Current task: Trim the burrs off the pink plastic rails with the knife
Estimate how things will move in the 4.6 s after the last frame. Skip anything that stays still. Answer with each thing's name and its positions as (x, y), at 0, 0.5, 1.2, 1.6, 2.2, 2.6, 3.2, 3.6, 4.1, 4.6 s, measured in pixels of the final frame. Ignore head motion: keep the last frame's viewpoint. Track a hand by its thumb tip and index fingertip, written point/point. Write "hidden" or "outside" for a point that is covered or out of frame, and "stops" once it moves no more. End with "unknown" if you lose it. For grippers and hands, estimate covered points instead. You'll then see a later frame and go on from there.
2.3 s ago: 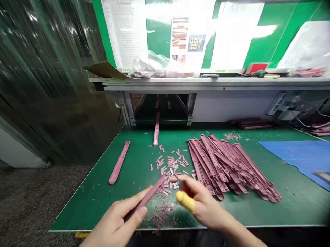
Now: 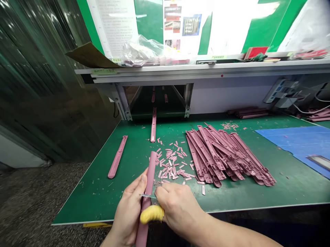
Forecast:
red-handled trimming knife: (154, 198) (163, 186) (149, 211) (170, 180) (163, 215) (176, 195) (157, 216) (157, 207) (159, 234) (173, 187)
pink plastic rail: (146, 202) (140, 200) (144, 215) (146, 212) (153, 238) (138, 215) (99, 180) (95, 202) (101, 181) (122, 199)
left hand: (148, 175)/(151, 168) (146, 167)/(148, 161) (151, 169)/(151, 161) (151, 182)/(153, 172) (155, 212)/(155, 194) (158, 220)/(148, 197) (83, 185)/(114, 161) (107, 230)/(129, 183) (81, 173)/(102, 156) (139, 207)/(156, 188)
right hand: (149, 205)/(160, 203) (157, 203)/(159, 185) (141, 237)/(156, 218) (157, 204)/(163, 175) (157, 223)/(174, 219) (173, 205)/(168, 187) (162, 219)/(156, 217) (159, 211)/(159, 212) (143, 242)/(143, 216) (175, 194)/(171, 201)

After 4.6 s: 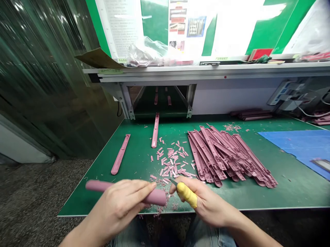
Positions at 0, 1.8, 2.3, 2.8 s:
red-handled trimming knife: (175, 183) (182, 200) (167, 161) (159, 142)
pink plastic rail: (126, 192) (161, 178) (209, 151) hidden
pink plastic rail: (156, 130) (156, 130) (156, 130) (147, 140)
left hand: (142, 201)/(158, 184) (155, 160)/(152, 153) unknown
right hand: (177, 190)/(173, 197) (163, 205)/(167, 172) (202, 135)/(206, 134) (152, 146)/(154, 148)

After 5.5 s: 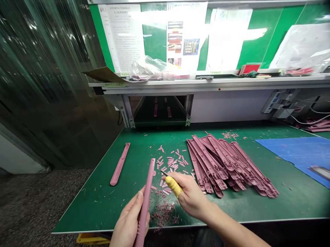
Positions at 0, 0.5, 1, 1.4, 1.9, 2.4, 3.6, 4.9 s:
red-handled trimming knife: (166, 175) (161, 175) (163, 185) (164, 195) (182, 148) (167, 172) (171, 171) (170, 225)
pink plastic rail: (145, 204) (150, 217) (141, 201) (148, 204) (155, 200) (154, 208) (157, 198) (124, 188)
left hand: (145, 190)/(149, 187) (153, 195)/(156, 188) (142, 168)/(144, 164) (150, 175)/(152, 169) (160, 190)/(158, 178) (157, 194)/(158, 185) (156, 195)/(159, 184) (115, 174)/(122, 162)
right hand: (167, 182)/(164, 183) (155, 185)/(167, 183) unknown

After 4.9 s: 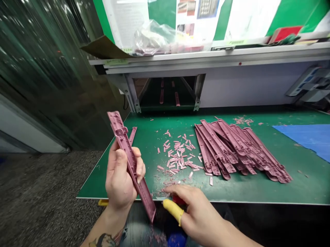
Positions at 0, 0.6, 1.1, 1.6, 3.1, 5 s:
red-handled trimming knife: (176, 200) (175, 196) (185, 195) (181, 188) (182, 170) (166, 223)
pink plastic rail: (131, 165) (105, 163) (131, 162) (132, 167) (155, 187) (145, 165)
left hand: (122, 152)/(129, 141) (111, 184)/(111, 149) (126, 156)/(96, 140) (143, 181)/(164, 175) (163, 197)/(163, 168) (147, 150)/(148, 146)
right hand: (168, 201)/(162, 194) (165, 195)/(163, 199) (166, 192)/(163, 195) (175, 199)/(177, 190) (174, 169)/(180, 181) (166, 237)/(160, 227)

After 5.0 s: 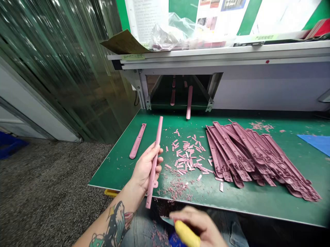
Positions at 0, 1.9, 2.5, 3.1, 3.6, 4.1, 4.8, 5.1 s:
red-handled trimming knife: (174, 222) (202, 133) (180, 144) (176, 103) (217, 167) (208, 160) (197, 188) (196, 182)
pink plastic rail: (189, 102) (191, 132) (161, 148) (142, 139) (139, 151) stops
pink plastic rail: (173, 97) (173, 97) (173, 97) (172, 99) (169, 153) (163, 173) (155, 188) (153, 185)
right hand: (174, 236)/(167, 225) (191, 136)/(191, 138) (167, 144)/(168, 154) (165, 100)/(166, 102) (192, 169)/(188, 164) (204, 167)/(194, 166) (200, 191)/(185, 178) (201, 187)/(184, 172)

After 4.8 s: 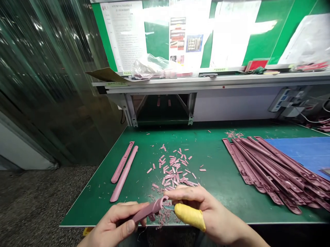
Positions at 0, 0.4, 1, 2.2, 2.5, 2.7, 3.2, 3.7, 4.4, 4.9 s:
red-handled trimming knife: (173, 209) (171, 203) (178, 179) (164, 194) (161, 197) (165, 182) (181, 156) (169, 167) stops
pink plastic rail: (139, 215) (137, 211) (134, 205) (141, 201) (148, 201) (152, 199) (154, 202) (157, 205) (142, 200) (158, 197)
right hand: (176, 211)/(163, 199) (175, 208)/(161, 194) (175, 186)/(168, 174) outside (164, 201)/(161, 191) (168, 187)/(165, 180) (184, 162)/(176, 161) (161, 176)/(174, 173) (160, 238)/(156, 240) (162, 169)/(164, 178)

